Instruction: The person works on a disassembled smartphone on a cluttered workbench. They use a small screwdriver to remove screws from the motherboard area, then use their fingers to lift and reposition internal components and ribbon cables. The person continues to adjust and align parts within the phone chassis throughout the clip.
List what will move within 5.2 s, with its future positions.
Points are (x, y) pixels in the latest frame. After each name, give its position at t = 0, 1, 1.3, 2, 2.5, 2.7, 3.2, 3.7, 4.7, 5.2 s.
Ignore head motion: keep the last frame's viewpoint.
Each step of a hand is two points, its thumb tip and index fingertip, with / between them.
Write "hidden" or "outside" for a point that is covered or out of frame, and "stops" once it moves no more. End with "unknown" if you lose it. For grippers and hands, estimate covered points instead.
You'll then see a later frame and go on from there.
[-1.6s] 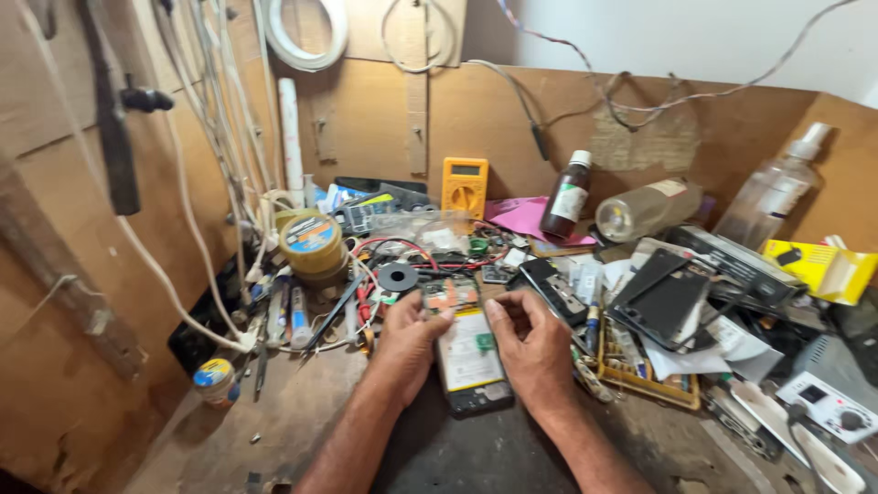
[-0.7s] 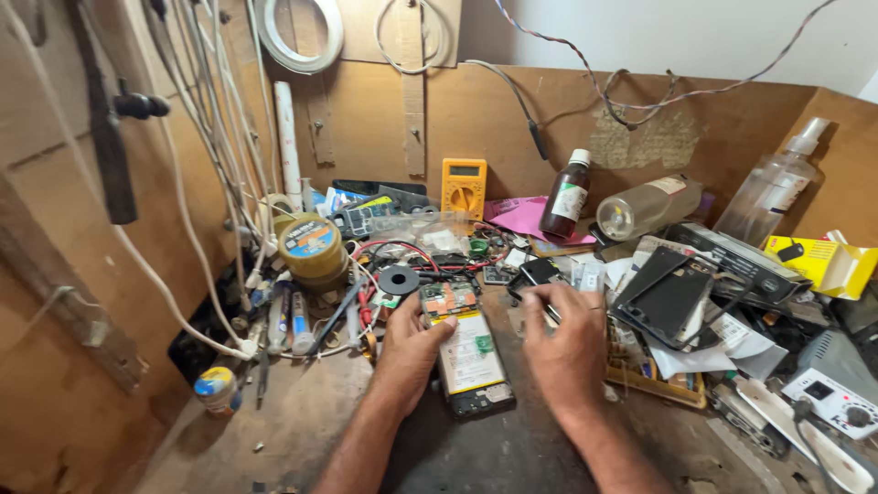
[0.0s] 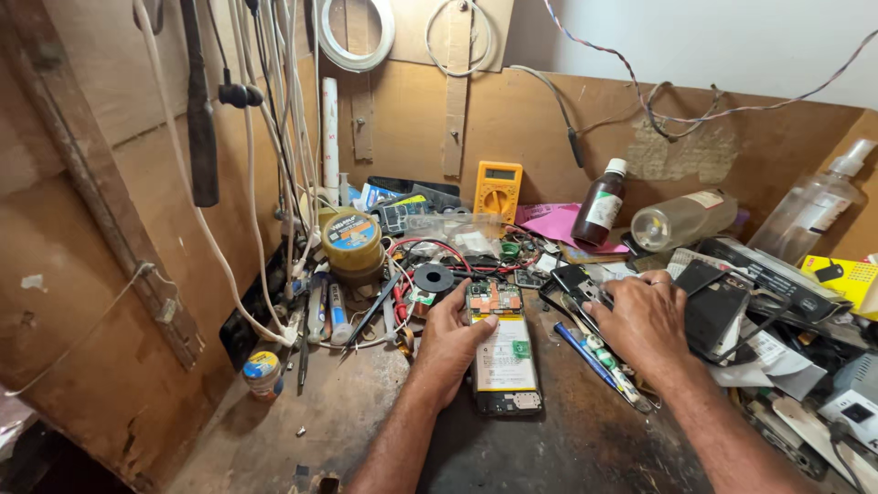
opened smartphone with exposed battery: (503, 349) (502, 356) (512, 362) (535, 377) (521, 391) (520, 392) (508, 387) (491, 379) (472, 367) (469, 368)
black and silver motherboard cover plate: (593, 294) (567, 378) (577, 383) (598, 320) (524, 325) (521, 328) (508, 324) (489, 318) (472, 312) (469, 311)
left hand: (496, 322)/(473, 281) (496, 322)/(471, 281) (510, 328)/(490, 286) (530, 340)/(511, 295) (513, 360)/(518, 311) (511, 360)/(512, 310) (499, 357)/(502, 308) (483, 349)/(487, 302) (456, 319)/(469, 294) (451, 319)/(462, 293)
right hand: (586, 310)/(604, 298) (559, 394)/(568, 363) (577, 405)/(597, 372) (617, 330)/(614, 312) (551, 314)/(548, 302) (549, 322)/(549, 312) (530, 319)/(533, 312) (508, 315)/(515, 310) (497, 306)/(495, 295) (509, 293)/(497, 293)

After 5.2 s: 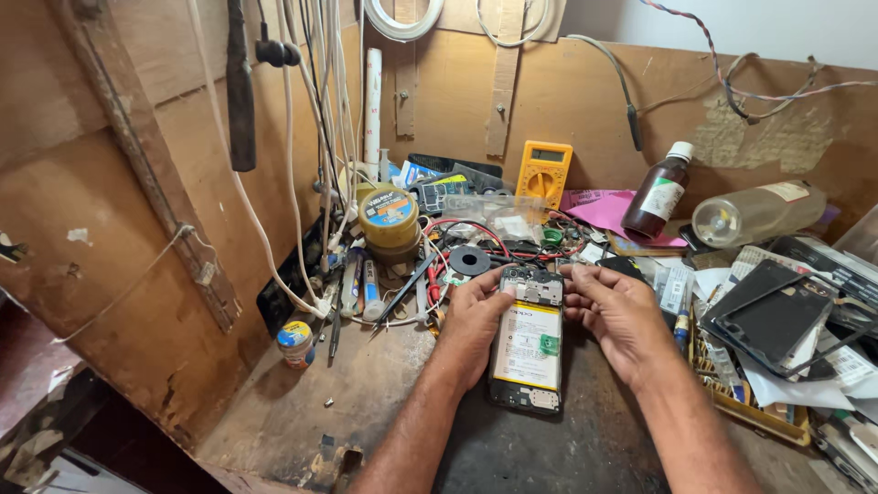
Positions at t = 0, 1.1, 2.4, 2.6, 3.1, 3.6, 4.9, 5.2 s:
opened smartphone with exposed battery: (530, 340) (537, 347) (532, 361) (530, 363) (529, 362) (532, 363) (540, 373) (539, 373)
black and silver motherboard cover plate: (532, 285) (541, 291) (536, 303) (534, 303) (532, 303) (539, 305) (549, 312) (549, 311)
left hand: (516, 291)/(526, 267) (530, 294)/(532, 270) (534, 292)/(532, 287) (535, 294)/(533, 288) (529, 288)/(533, 288) (516, 281)/(528, 296) (543, 313)/(551, 300) (542, 313)/(550, 297)
right hand: (575, 270)/(561, 270) (573, 289)/(566, 284) (565, 296)/(558, 296) (559, 298)/(556, 299) (555, 307)/(555, 298) (564, 305)/(560, 298) stops

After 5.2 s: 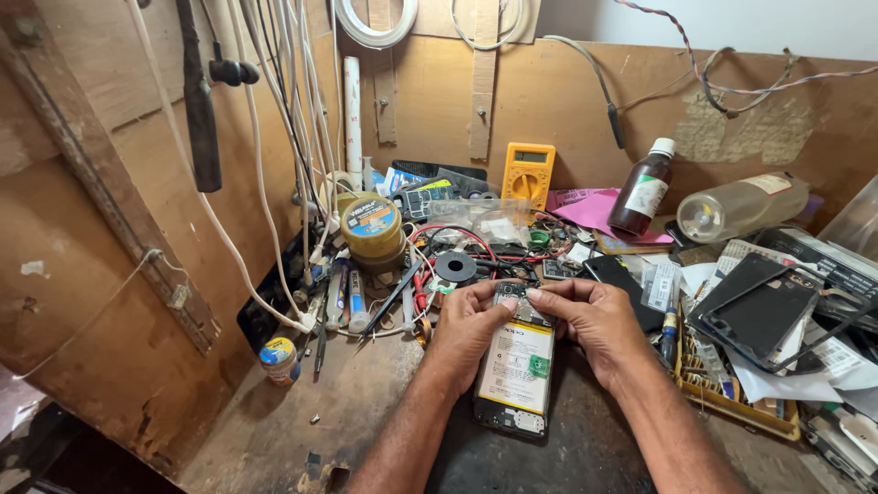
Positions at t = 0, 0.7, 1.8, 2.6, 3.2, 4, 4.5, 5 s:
left hand: (516, 304)/(525, 288) (512, 305)/(521, 290) (506, 302)/(515, 288) (501, 300)/(510, 284) (517, 306)/(516, 290) (516, 304)/(515, 288) (493, 279)/(513, 283) (478, 274)/(516, 287)

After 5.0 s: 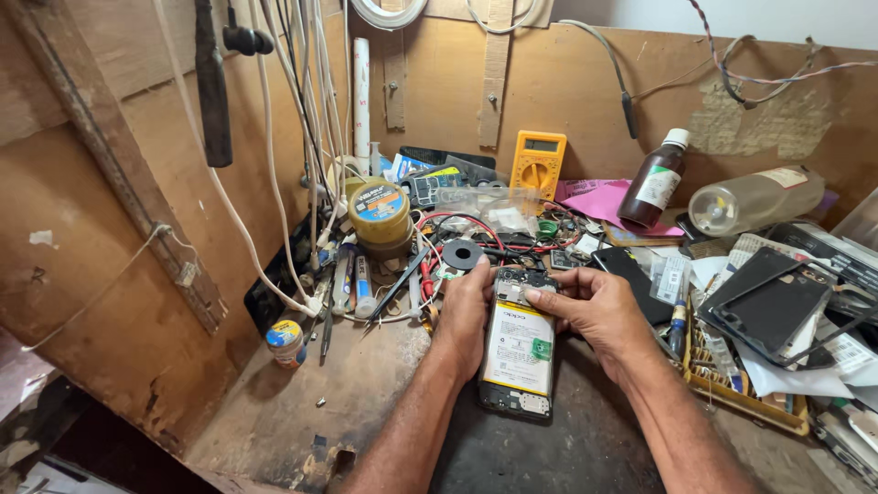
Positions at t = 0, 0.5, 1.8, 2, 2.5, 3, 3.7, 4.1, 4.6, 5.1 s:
opened smartphone with exposed battery: (520, 343) (516, 342) (528, 345) (528, 346) (538, 351) stops
black and silver motherboard cover plate: (524, 287) (521, 283) (541, 291) (541, 292) (553, 296) (549, 293) (540, 293) stops
left hand: (484, 260)/(521, 274) (513, 275)/(522, 280) (530, 286)/(536, 283) (530, 286)/(536, 284) (543, 294)/(546, 285) (540, 293)/(546, 286) (545, 299)/(540, 284) (546, 301)/(544, 280) stops
right hand: (535, 296)/(541, 286) (532, 290)/(538, 282) (585, 314)/(597, 308) (589, 310)/(599, 309) (595, 279)/(603, 282) (581, 285)/(588, 287) (566, 296)/(572, 296) (564, 288)/(570, 287) (558, 290)/(563, 286) (566, 284)/(573, 279)

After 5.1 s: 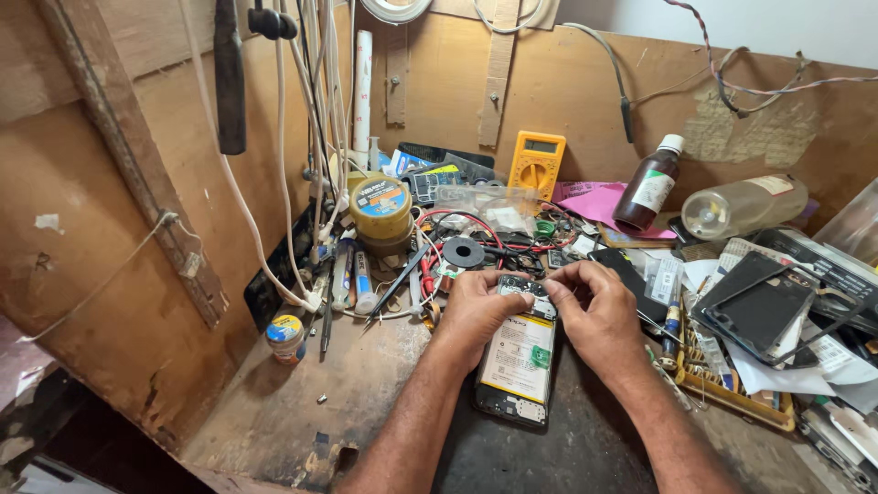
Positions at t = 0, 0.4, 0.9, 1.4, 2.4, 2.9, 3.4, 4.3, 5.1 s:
right hand: (550, 286)/(557, 281) (545, 287)/(553, 286) (550, 285)/(553, 285) (553, 288)/(556, 284) (548, 286)/(554, 287) (543, 290)/(549, 287) (542, 284)/(551, 287) (681, 313)/(687, 310) (632, 342)/(652, 341)

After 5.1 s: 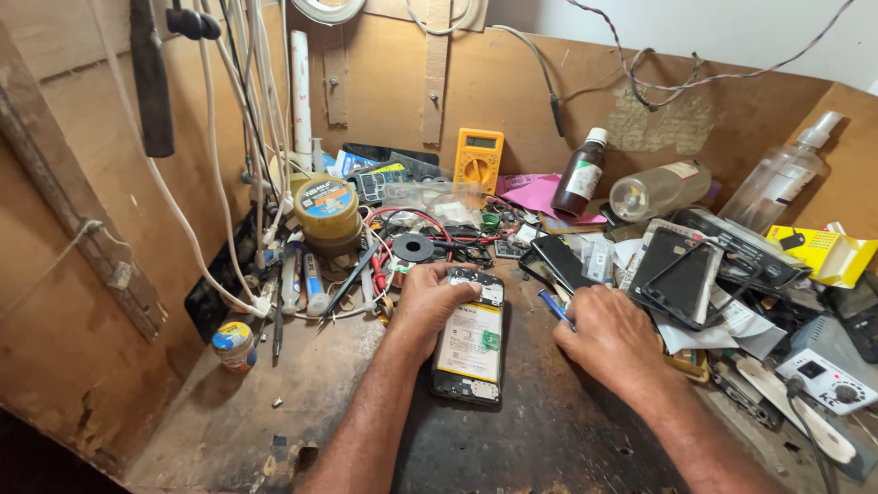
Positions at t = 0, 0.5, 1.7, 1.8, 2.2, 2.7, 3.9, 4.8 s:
opened smartphone with exposed battery: (471, 338) (469, 339) (466, 336) (466, 336) (467, 337) (469, 335) (480, 329) (488, 335)
small blue screwdriver: (557, 310) (591, 234) (522, 252) (521, 252) (522, 253) (516, 253) (515, 233) (528, 237)
left hand: (479, 289)/(477, 270) (475, 292)/(474, 271) (470, 289)/(468, 264) (471, 289)/(469, 264) (472, 290)/(468, 263) (471, 289)/(467, 264) (491, 281)/(491, 254) (496, 285)/(494, 258)
right hand: (564, 323)/(583, 321) (584, 229)/(603, 211) (513, 258)/(536, 219) (512, 257)/(536, 219) (512, 258)/(535, 219) (497, 250)/(519, 238) (493, 238)/(511, 212) (503, 247)/(527, 223)

